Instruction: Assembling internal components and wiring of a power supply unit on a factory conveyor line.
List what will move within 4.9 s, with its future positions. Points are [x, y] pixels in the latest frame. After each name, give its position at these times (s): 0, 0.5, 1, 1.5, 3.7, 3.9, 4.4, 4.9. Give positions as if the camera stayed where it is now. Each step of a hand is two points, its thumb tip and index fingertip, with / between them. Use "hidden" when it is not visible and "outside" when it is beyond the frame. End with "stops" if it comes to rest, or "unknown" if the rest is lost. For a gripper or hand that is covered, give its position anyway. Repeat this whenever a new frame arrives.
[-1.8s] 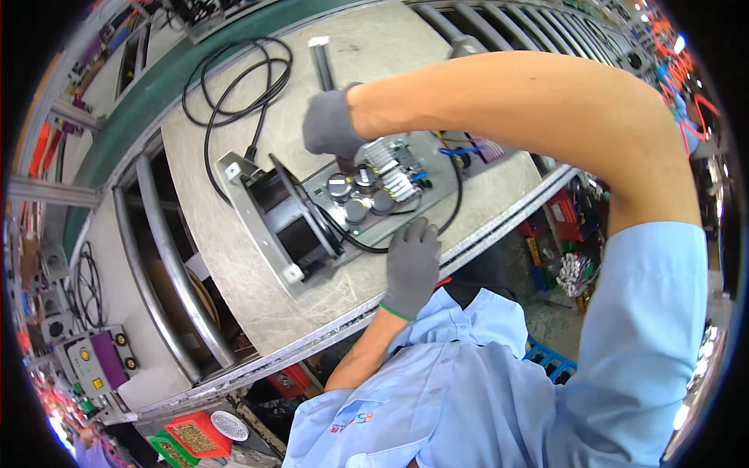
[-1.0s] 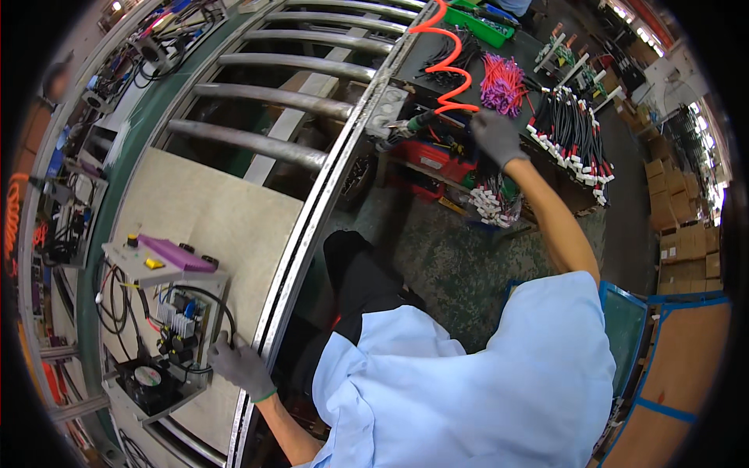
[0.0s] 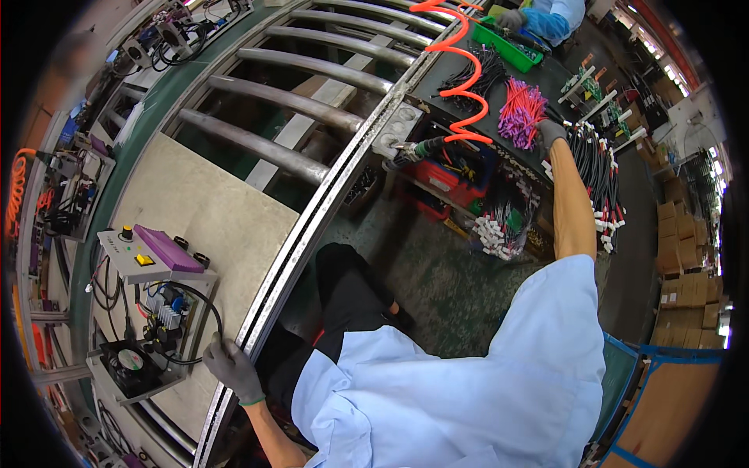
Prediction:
red wire with purple terminal: hidden [518, 79] [518, 82] [338, 213] [181, 320] [196, 351] [177, 273] [180, 250]
short black wire: hidden hidden [511, 83] [331, 188] [208, 325] [166, 329] [167, 303] [155, 272]
left hand: [226, 342]/[215, 334] [227, 342]/[216, 334] [230, 341]/[219, 334] [247, 343]/[234, 333] [212, 338]/[201, 332] [196, 336]/[178, 330] [182, 314]/[168, 308] [158, 278]/[155, 276]
right hand: [536, 121]/[538, 126] [511, 81]/[510, 87] [508, 83]/[505, 81] [316, 250]/[307, 241] [188, 318]/[179, 312] [174, 334]/[159, 331] [174, 292]/[187, 299] [174, 261]/[167, 236]

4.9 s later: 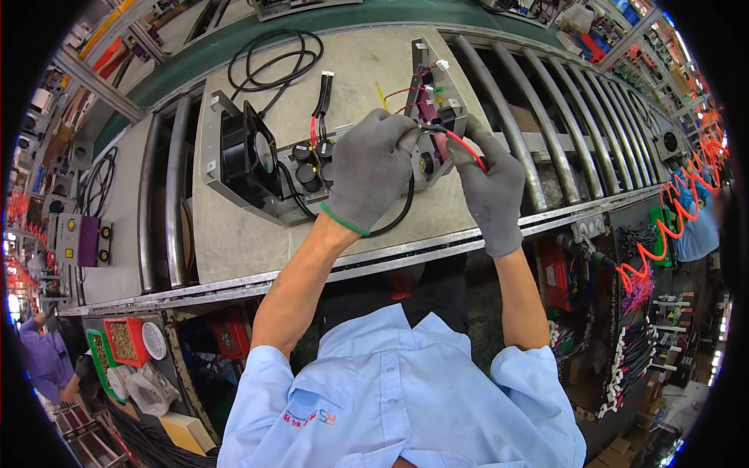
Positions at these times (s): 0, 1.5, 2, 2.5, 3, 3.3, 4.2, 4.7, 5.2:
red wire with purple terminal: [466, 145] [386, 197] [430, 254] [269, 147] [431, 150] [391, 165] [320, 163] [334, 134] [326, 145]
short black wire: [424, 129] [388, 138] stops
left hand: [415, 134]/[412, 129] [358, 223]/[365, 219] [374, 244]/[374, 234] [331, 135]/[328, 133] [359, 141]/[354, 139] [320, 168]/[320, 163] [421, 141]/[422, 132] [422, 124]/[419, 121] [412, 126]/[410, 125]
right hand: [453, 145]/[462, 121] [412, 205]/[400, 195] [380, 235]/[380, 218] [426, 205]/[426, 188] [458, 187]/[455, 160] [458, 174]/[449, 147] [452, 148]/[442, 140] [451, 143]/[457, 141] [450, 145]/[456, 140]

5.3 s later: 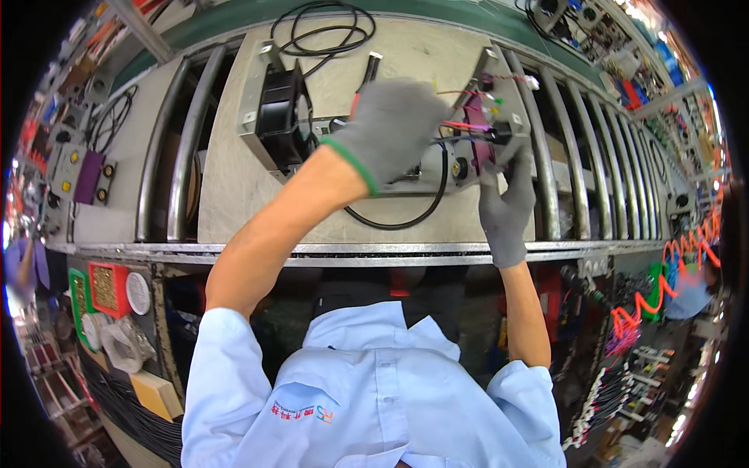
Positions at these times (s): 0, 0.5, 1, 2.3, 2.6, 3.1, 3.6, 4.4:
power supply unit with circuit board: [339, 131] [339, 131] [339, 131] [339, 131] [339, 131] [339, 131] [339, 131] [449, 146]
metal chassis with fan and purple panel: [80, 173] [80, 173] [80, 173] [80, 173] [80, 173] [80, 173] [80, 173] [102, 158]
beige pallet board: [380, 211] [380, 211] [380, 211] [380, 211] [380, 211] [380, 211] [339, 209] [440, 202]
beige pallet board: [123, 158] [123, 158] [123, 158] [123, 158] [123, 158] [123, 158] [125, 169] [167, 136]
red wire with purple terminal: [454, 125] [422, 106] [416, 105] [412, 107] [440, 118] stops
left hand: [419, 121]/[421, 123] [407, 110]/[401, 105] [404, 115]/[403, 110] [401, 134]/[398, 127] [393, 121]/[395, 108] [150, 193]/[136, 188] [132, 200]/[121, 207] [171, 194]/[156, 207]
right hand: [484, 164]/[511, 143] [446, 184]/[472, 159] [445, 184]/[471, 159] [445, 185]/[470, 161] [451, 185]/[479, 161] [298, 253]/[292, 231] [220, 211]/[226, 180] [248, 192]/[247, 166]

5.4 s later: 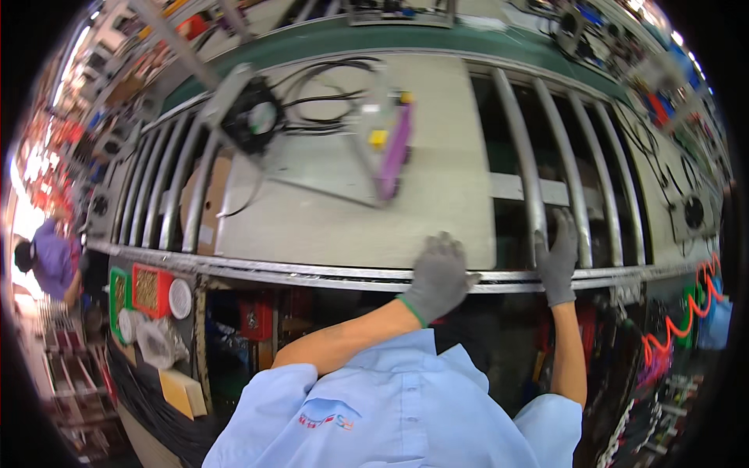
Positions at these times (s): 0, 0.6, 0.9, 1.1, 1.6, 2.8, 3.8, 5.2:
metal chassis with fan and purple panel: [322, 152] [407, 160] [423, 139] [426, 179] [417, 266] [424, 240] [420, 237] [407, 223]
beige pallet board: [363, 175] [415, 160] stops
coiled black power cord: [325, 94] [325, 94] [325, 94] [325, 94] [325, 94] [387, 100] [361, 103] [367, 100]
left hand: [469, 274]/[452, 244] [348, 164]/[327, 147] [355, 149]/[346, 136] [345, 170]/[332, 160] [340, 222]/[328, 224] [353, 192]/[341, 196] [356, 199]/[346, 195] [354, 103]/[347, 99]
right hand: [539, 233]/[558, 210] [460, 196]/[482, 177] [478, 160]/[491, 146] [497, 187]/[505, 177] [504, 192]/[529, 179] [429, 184]/[427, 181] [415, 149]/[414, 138] [450, 250]/[461, 215]

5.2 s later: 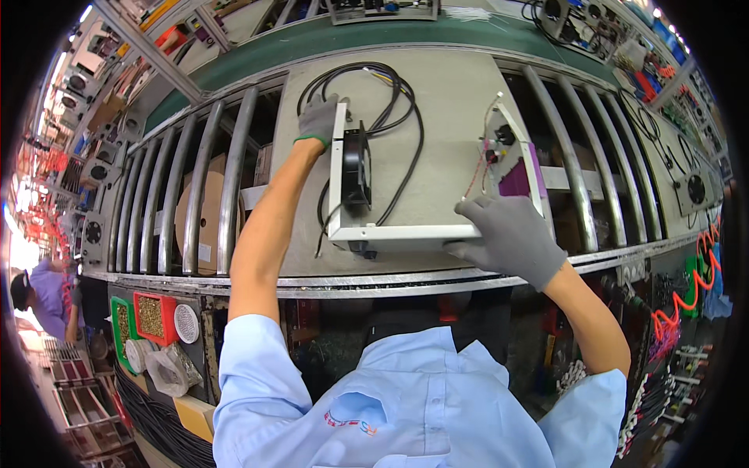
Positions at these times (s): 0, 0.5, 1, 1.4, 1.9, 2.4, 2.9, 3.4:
metal chassis with fan and purple panel: [427, 234] [429, 230] [438, 234] [441, 225] [422, 218] [419, 222] [424, 225] [440, 218]
coiled black power cord: [357, 99] [341, 101] stops
thin yellow sheet: [195, 418] [195, 418] [195, 418] [195, 418] [195, 418] [192, 411] [190, 412] [131, 331]
left hand: [344, 104]/[336, 101] [327, 133]/[321, 114] [384, 227]/[378, 199] [417, 228]/[402, 216] [313, 275]/[285, 255] [209, 406]/[181, 401] [212, 417]/[193, 409] [124, 365]/[122, 353]
right hand: [461, 249]/[468, 213] [456, 241]/[467, 207] [480, 185]/[484, 182] [456, 115]/[467, 121] [428, 209]/[429, 183] [415, 210]/[424, 187] [422, 211]/[427, 187] [412, 229]/[425, 209]

